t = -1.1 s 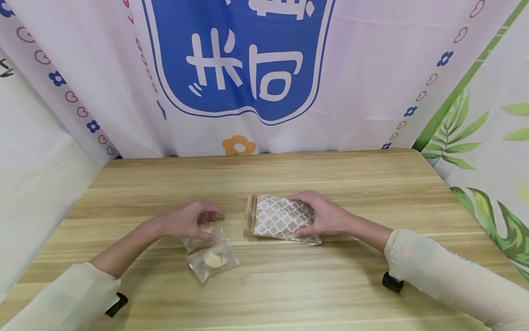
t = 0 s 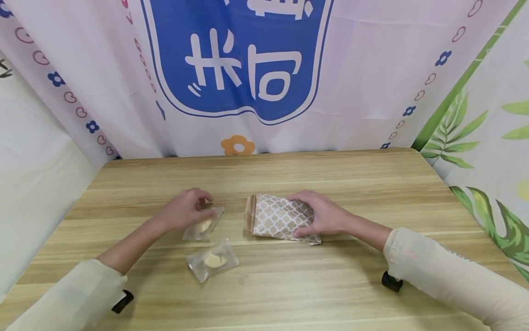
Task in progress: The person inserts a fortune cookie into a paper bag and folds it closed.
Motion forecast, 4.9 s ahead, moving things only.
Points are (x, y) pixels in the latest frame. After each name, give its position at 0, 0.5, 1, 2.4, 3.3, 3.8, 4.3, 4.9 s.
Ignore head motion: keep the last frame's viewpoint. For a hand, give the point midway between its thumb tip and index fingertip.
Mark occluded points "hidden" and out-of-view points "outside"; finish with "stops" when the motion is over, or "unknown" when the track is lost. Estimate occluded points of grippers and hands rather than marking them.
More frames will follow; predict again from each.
fortune cookie in clear wrapper: (203, 224) (203, 225) (203, 223) (206, 218) (216, 210) (225, 209) (233, 209) (238, 212)
left hand: (208, 207) (202, 210) (196, 224) (198, 220) (207, 212) (216, 210) (223, 211) (229, 212)

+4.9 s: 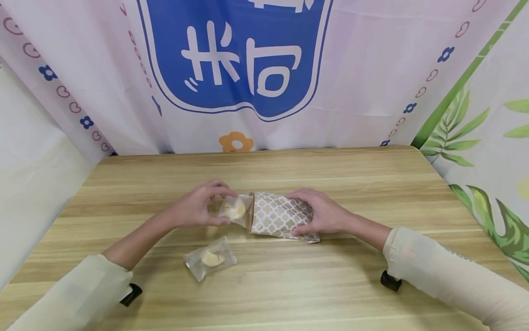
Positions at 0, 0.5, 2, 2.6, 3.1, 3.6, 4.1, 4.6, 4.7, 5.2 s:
fortune cookie in clear wrapper: (236, 211) (237, 210) (241, 211) (246, 213) stops
left hand: (227, 211) (229, 209) (234, 209) (243, 212) (245, 213) (246, 213) (243, 212) (245, 211) (245, 212) (238, 212)

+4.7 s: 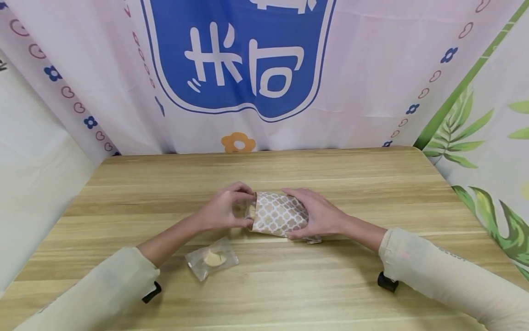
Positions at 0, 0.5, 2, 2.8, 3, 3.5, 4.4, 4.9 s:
left hand: (247, 212) (240, 212) (247, 213) (248, 213) (249, 213) (249, 214) (229, 224) (228, 235)

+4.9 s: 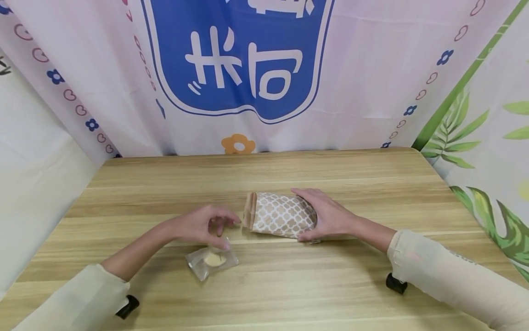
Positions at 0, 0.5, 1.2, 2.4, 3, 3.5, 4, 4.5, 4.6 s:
fortune cookie in clear wrapper: (213, 259) (213, 259) (209, 259) (215, 230) (215, 228) (217, 226) (215, 224) (217, 221) (218, 220)
left hand: (228, 235) (226, 239) (224, 244) (220, 217) (208, 227) (207, 229) (207, 225) (209, 221) (209, 220)

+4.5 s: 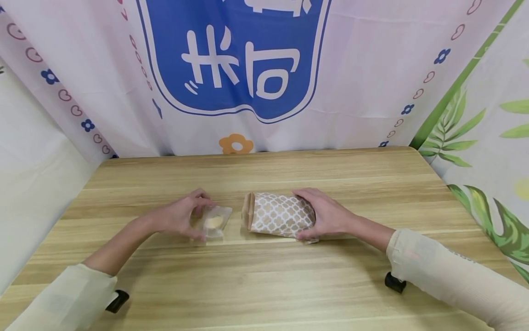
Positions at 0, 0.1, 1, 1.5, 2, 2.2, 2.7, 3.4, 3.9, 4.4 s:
fortune cookie in clear wrapper: (215, 222) (216, 220) (221, 211) (229, 208) (234, 208) (237, 208) (240, 207) (242, 210) stops
left hand: (207, 222) (207, 221) (212, 212) (220, 208) (224, 208) (226, 209) (229, 207) (234, 208) (235, 207) (240, 210)

